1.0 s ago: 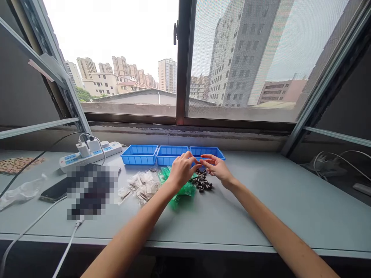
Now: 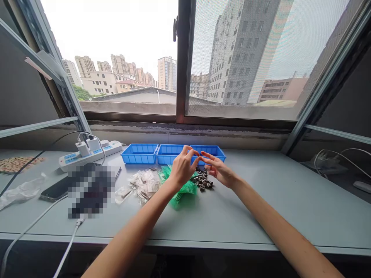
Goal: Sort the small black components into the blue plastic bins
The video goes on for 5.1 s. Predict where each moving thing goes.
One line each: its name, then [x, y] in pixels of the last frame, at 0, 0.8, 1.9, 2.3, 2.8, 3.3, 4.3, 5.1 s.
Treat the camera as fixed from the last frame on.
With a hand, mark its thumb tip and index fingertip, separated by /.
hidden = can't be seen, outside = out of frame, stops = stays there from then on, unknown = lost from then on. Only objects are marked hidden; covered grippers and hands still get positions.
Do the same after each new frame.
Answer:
small black component: [200, 157] [208, 153] [210, 157] hidden hidden hidden hidden hidden
left hand: [200, 157]/[198, 156] [195, 160]/[196, 162] [193, 159]/[192, 163] [194, 164]/[192, 167] [194, 159]/[191, 165] stops
right hand: [201, 159]/[199, 153] [207, 153]/[207, 153] [209, 157]/[208, 157] [204, 166]/[203, 167] [203, 169]/[204, 170] stops

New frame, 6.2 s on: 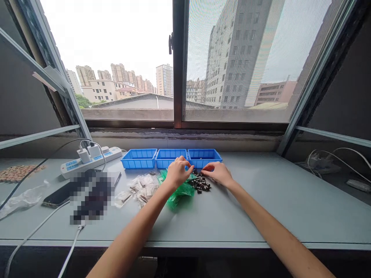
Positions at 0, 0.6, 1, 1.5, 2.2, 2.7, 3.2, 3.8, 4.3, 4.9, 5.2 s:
small black component: [201, 171] [197, 163] [195, 167] [199, 164] [211, 159] [211, 157] hidden hidden hidden hidden hidden
left hand: [193, 166]/[191, 171] [194, 166]/[195, 166] [195, 164]/[196, 168] [194, 166]/[193, 167] [194, 169]/[190, 170] [194, 163]/[191, 167] [195, 165]/[193, 160] [190, 160]/[189, 161] [178, 160]/[180, 161] stops
right hand: [202, 171]/[203, 171] [196, 165]/[195, 163] [194, 170]/[193, 164] [198, 164]/[197, 163] [209, 158]/[211, 158] [209, 156]/[209, 156] [199, 172]/[203, 174] [199, 168]/[201, 170] [206, 160]/[203, 160] stops

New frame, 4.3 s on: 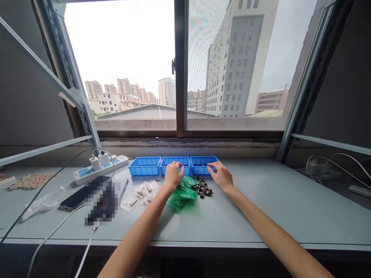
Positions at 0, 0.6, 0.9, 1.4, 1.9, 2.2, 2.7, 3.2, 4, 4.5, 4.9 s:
small black component: hidden hidden hidden hidden hidden [200, 179] [202, 173] [204, 173] [198, 167] [197, 168] [195, 167]
left hand: [182, 166]/[183, 168] [184, 167]/[184, 167] [185, 167]/[184, 168] [166, 162]/[158, 158] [176, 158]/[175, 150] [192, 177]/[193, 179] [193, 177]/[193, 179] [188, 171]/[189, 167] [196, 172]/[199, 168] [197, 170]/[199, 171] [194, 167]/[194, 169]
right hand: [208, 166]/[206, 166] [207, 168]/[204, 167] [207, 169]/[205, 167] [201, 176]/[199, 176] [202, 178]/[200, 180] [202, 179]/[201, 180] [203, 174]/[203, 169] [205, 173]/[202, 166] [197, 167]/[198, 163] [197, 169]/[194, 166] [195, 171]/[193, 167]

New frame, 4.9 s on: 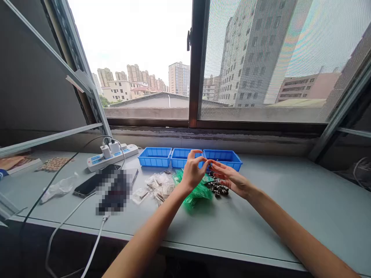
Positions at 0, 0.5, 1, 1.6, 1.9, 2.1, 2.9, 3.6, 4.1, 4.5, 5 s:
small black component: [209, 161] [210, 160] [216, 160] [214, 161] [214, 161] [214, 160] [225, 159] [223, 156] hidden hidden hidden
left hand: [209, 161]/[209, 164] [210, 159]/[210, 162] [210, 163]/[212, 164] [214, 164]/[213, 163] [214, 163]/[214, 162] [211, 161]/[215, 159] [209, 161]/[208, 164] [207, 159]/[207, 161] [216, 166]/[209, 174] [214, 174]/[210, 180] [215, 177]/[208, 183]
right hand: [210, 166]/[207, 161] [210, 163]/[208, 160] [217, 158]/[215, 159] [216, 161]/[213, 160] [215, 162]/[212, 159] [213, 163]/[210, 158] [223, 157]/[222, 158] [222, 156]/[221, 157] [212, 177]/[214, 174] [214, 185]/[212, 176] [215, 178]/[216, 179]

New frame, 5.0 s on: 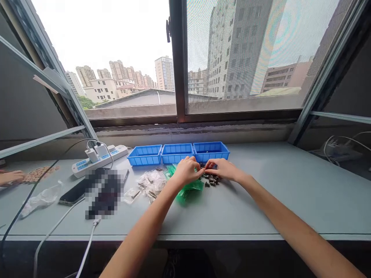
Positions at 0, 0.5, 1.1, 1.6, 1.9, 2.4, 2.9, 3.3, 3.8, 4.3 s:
small black component: hidden hidden hidden [213, 174] [208, 169] [205, 158] stops
left hand: [204, 170]/[199, 176] [204, 172]/[199, 177] [204, 172]/[199, 176] [204, 172]/[199, 177] [205, 173]/[199, 177] [205, 161]/[201, 162] [202, 158]/[200, 158] stops
right hand: [205, 171]/[206, 171] [205, 166]/[207, 167] [209, 162]/[214, 164] [212, 174]/[212, 172] [208, 169]/[209, 167] [202, 156]/[201, 157] [203, 158]/[200, 154] [203, 158]/[200, 153] [202, 159]/[200, 156] [203, 159]/[201, 156]

